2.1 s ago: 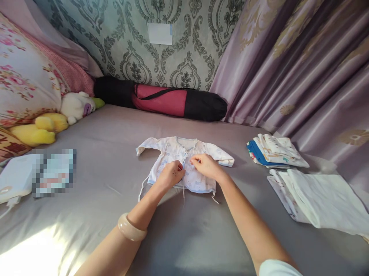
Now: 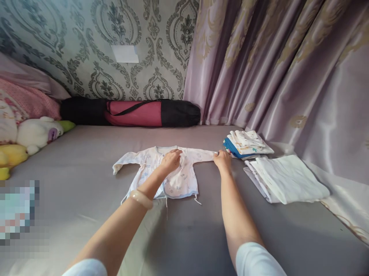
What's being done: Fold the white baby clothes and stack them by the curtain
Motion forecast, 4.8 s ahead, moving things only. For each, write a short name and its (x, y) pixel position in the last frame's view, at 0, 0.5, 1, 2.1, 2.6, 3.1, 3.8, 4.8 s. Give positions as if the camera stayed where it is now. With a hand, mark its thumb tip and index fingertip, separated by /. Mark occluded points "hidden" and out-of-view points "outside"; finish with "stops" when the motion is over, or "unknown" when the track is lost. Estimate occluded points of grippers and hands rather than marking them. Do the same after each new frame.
left hand: (178, 157)/(183, 153) (189, 157)/(184, 150) (187, 162)/(188, 157) (116, 154)/(117, 158) (133, 163)/(132, 160) (117, 158)/(116, 159) (149, 154)/(147, 145) (115, 160)/(112, 157)
right hand: (216, 155)/(217, 154) (218, 152)/(218, 152) (199, 168)/(202, 174) (172, 157)/(175, 150) (144, 161)/(148, 152) (144, 161)/(148, 152) (170, 148)/(175, 140) (207, 152)/(212, 148)

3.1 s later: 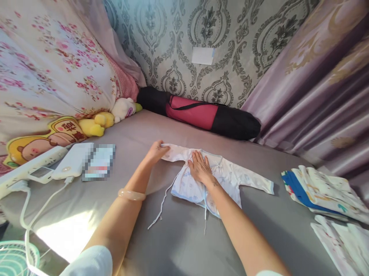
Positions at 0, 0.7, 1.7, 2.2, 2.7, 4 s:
left hand: (170, 149)/(168, 149) (197, 156)/(197, 146) (164, 149)/(161, 144) (160, 149)/(154, 149) (160, 149)/(154, 149) unknown
right hand: (189, 161)/(193, 152) (218, 158)/(224, 151) (257, 179)/(263, 176) (271, 184)/(273, 184) (255, 160)/(254, 159) (225, 166)/(225, 160)

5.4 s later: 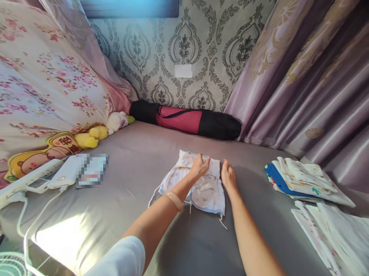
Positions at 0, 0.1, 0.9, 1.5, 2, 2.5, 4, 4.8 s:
left hand: (207, 156)/(204, 154) (207, 154)/(204, 152) (190, 160)/(190, 152) (186, 161)/(184, 153) (189, 175)/(191, 161) (186, 206)/(189, 187) (165, 188)/(163, 179) (165, 186)/(171, 186)

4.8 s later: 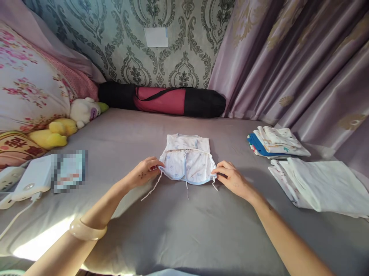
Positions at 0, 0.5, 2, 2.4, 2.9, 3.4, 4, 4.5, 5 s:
white baby shirt with blue trim: (187, 159) (188, 143) stops
left hand: (159, 170)/(165, 169) (167, 132)/(170, 136) (162, 135)/(163, 134) (182, 139)/(181, 131) (181, 143)/(179, 137) (174, 141)/(170, 135) (171, 141)/(167, 134) (187, 152)/(183, 143) (167, 154)/(177, 149)
right hand: (217, 174)/(211, 174) (214, 141)/(212, 140) (214, 139)/(213, 141) (187, 143)/(185, 133) (190, 145)/(190, 136) (199, 145)/(200, 138) (209, 145)/(210, 138) (206, 146)/(208, 149) (203, 149)/(211, 153)

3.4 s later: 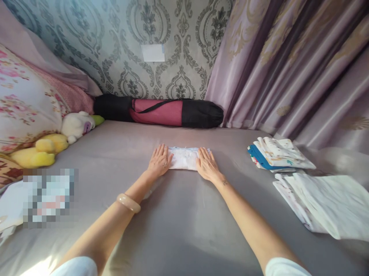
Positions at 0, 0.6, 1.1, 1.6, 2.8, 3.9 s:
white baby shirt with blue trim: (184, 158) (186, 159) (186, 158) (186, 161) (187, 180) (185, 181)
left hand: (172, 156)/(167, 148) (168, 156)/(164, 148) (185, 168)/(181, 157) (164, 170)/(175, 164) (179, 181)/(172, 166) (169, 184)/(173, 174)
right hand: (198, 159)/(199, 150) (208, 158)/(209, 150) (206, 160)/(208, 162) (203, 164)/(211, 168) (189, 184)/(189, 171) (213, 182)/(216, 188)

